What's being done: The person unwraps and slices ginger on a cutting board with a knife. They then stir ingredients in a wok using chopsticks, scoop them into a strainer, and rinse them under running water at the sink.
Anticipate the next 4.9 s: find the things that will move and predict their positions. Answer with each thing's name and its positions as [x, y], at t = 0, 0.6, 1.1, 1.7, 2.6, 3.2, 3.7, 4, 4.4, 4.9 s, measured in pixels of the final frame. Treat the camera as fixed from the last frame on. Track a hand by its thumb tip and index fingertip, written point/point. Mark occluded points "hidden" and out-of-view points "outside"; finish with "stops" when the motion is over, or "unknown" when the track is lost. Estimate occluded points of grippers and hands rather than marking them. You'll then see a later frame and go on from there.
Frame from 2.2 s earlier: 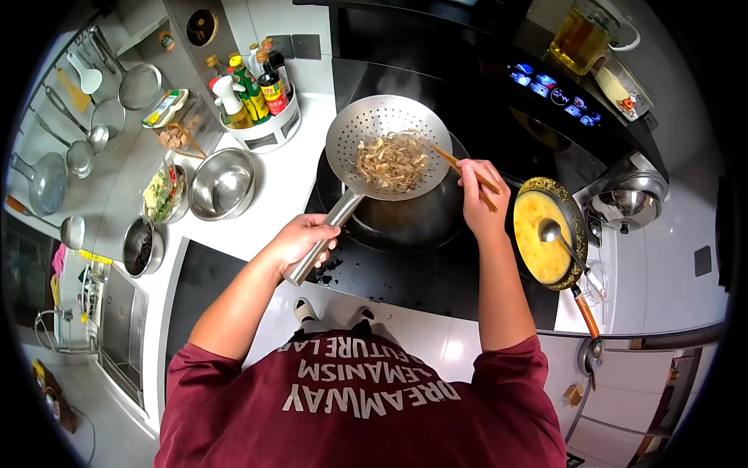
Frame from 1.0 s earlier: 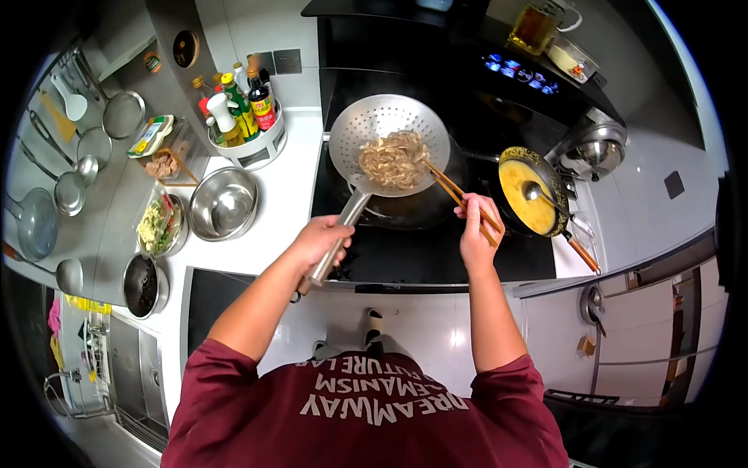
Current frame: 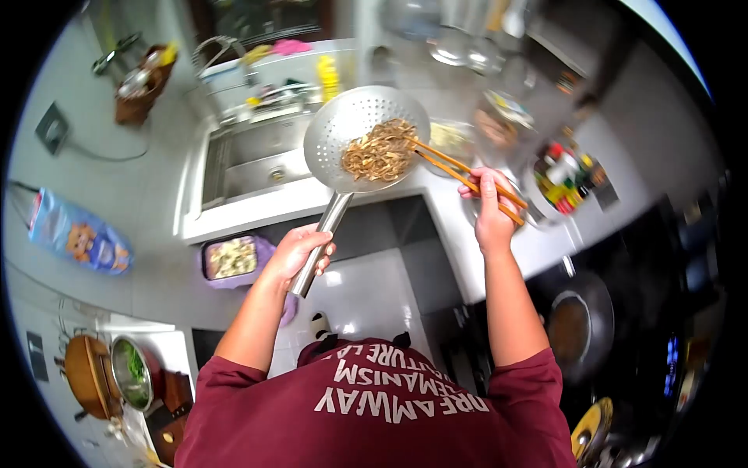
perforated steel strainer with long handle: [366, 140] [238, 130] [238, 137] [244, 139] [245, 126] stops
pair of wooden chopsticks: [467, 177] [280, 114] [261, 110] [262, 110] [265, 110] [263, 114] [270, 108] [266, 111] [255, 118] [269, 100]
pile of light brown food strips: [379, 152] [239, 138] [242, 141] [245, 142] [245, 132] [244, 130] stops
left hand: [330, 233]/[332, 236] [231, 181]/[230, 187] [234, 172]/[235, 177] [237, 174]/[239, 178] [243, 167]/[243, 167] [240, 165]/[242, 166] stops
right hand: [486, 174]/[473, 173] [284, 104]/[282, 111] [236, 116]/[236, 114] [226, 121]/[231, 122] [262, 106]/[262, 110] [263, 105]/[262, 113] [271, 100]/[270, 107] [265, 104]/[263, 109] [256, 110]/[255, 116] [266, 96]/[265, 102]

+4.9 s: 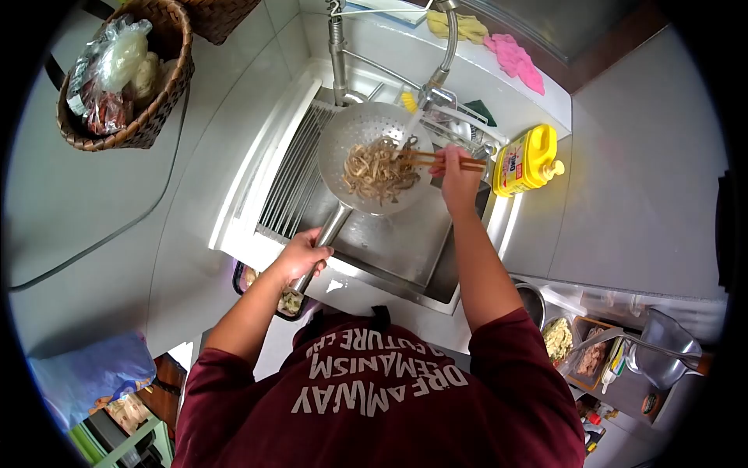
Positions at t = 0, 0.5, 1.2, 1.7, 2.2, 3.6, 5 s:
pair of wooden chopsticks: [439, 160] [411, 171] [413, 171] [446, 165] [436, 181] [423, 162] [428, 154]
right hand: [440, 149]/[431, 152] [421, 157]/[413, 163] [419, 159]/[412, 161] [466, 155]/[455, 159] [448, 166]/[438, 173] [438, 149]/[427, 159] [438, 145]/[428, 148]

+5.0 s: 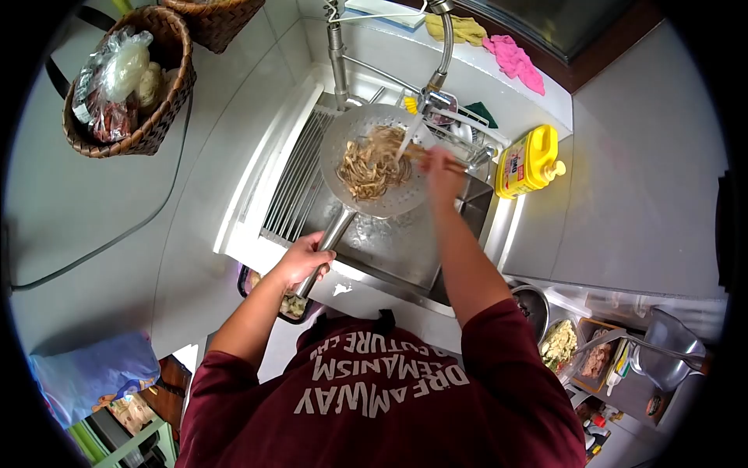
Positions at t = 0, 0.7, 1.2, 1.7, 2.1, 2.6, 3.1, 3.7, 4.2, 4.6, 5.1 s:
pair of wooden chopsticks: [429, 157] [404, 160] [415, 168] [421, 171] [418, 185] [426, 175] [412, 159] [446, 157] [413, 174] [433, 155] [401, 173]
pile of light brown food strips: [374, 164] [370, 162] [376, 166] [378, 176] [385, 165] [383, 168] [376, 157] [373, 174] [376, 176] [391, 176] [390, 170]
right hand: [438, 148]/[429, 151] [401, 158]/[400, 154] [430, 154]/[421, 160] [420, 158]/[415, 166] [427, 173]/[419, 181] [439, 162]/[430, 165] [427, 144]/[417, 153] [447, 149]/[442, 154] [413, 165]/[406, 171] [438, 146]/[428, 149] [417, 156]/[409, 163]

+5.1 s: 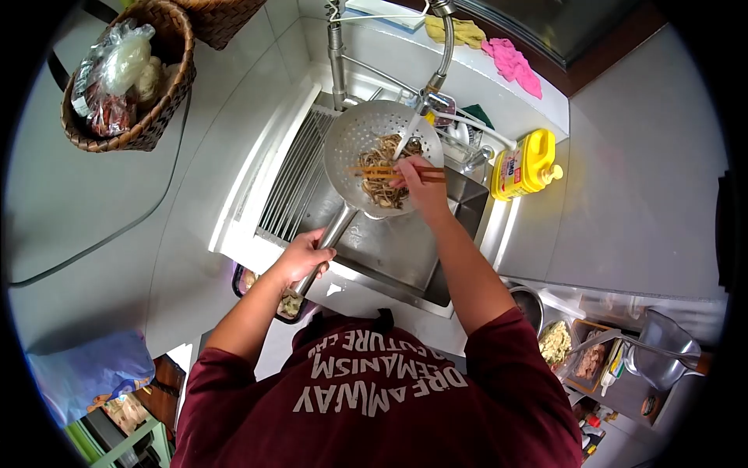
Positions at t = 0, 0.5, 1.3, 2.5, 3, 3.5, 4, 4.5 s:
perforated steel strainer with long handle: [382, 159] [377, 160] [378, 163] [391, 156] [389, 152] [382, 158] [386, 163] [374, 182]
pair of wooden chopsticks: [399, 173] [384, 189] [434, 183] [432, 163] [434, 156] [450, 156] [448, 157] [400, 153]
pile of light brown food strips: [388, 171] [385, 174] [376, 180] [391, 161] [385, 152] [370, 162] [380, 169] [370, 187]
left hand: [336, 253]/[340, 235] [333, 255]/[337, 241] [334, 259]/[338, 244] [343, 253]/[347, 242] [345, 251]/[347, 242] [336, 256]/[338, 244] [337, 259]/[340, 245] [325, 269]/[329, 259]
right hand: [415, 157]/[407, 163] [394, 201]/[392, 200] [424, 178]/[421, 174] [440, 152]/[431, 160] [445, 139]/[435, 148] [461, 141]/[450, 153] [473, 143]/[459, 152] [407, 139]/[402, 144]

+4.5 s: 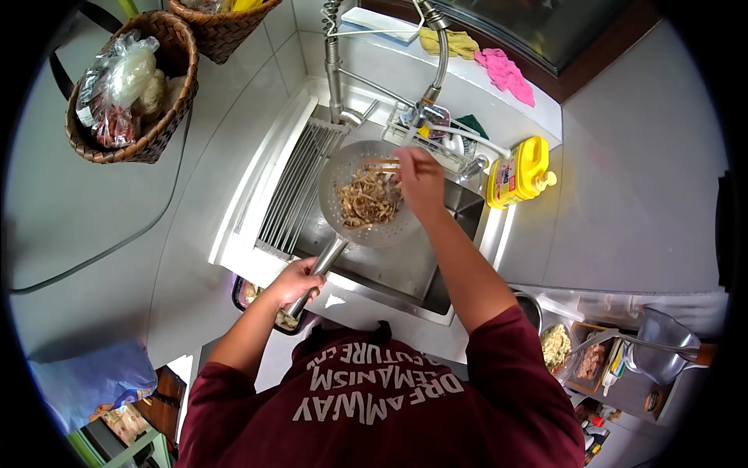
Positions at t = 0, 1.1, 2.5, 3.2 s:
perforated steel strainer with long handle: [372, 194] [361, 196] [399, 238] [438, 289]
pair of wooden chopsticks: [397, 165] [362, 115] [449, 342] [469, 431]
pile of light brown food strips: [368, 199] [360, 199] [396, 246] [436, 294]
metal faucet lever: [369, 111] [358, 100] [367, 131] [367, 131]
left hand: [325, 280]/[329, 270] [327, 278]/[331, 268] [347, 310]/[346, 307] [358, 340]/[357, 336]
right hand: [404, 152]/[399, 156] [354, 116]/[356, 115] [439, 352]/[441, 349] [462, 436]/[464, 433]

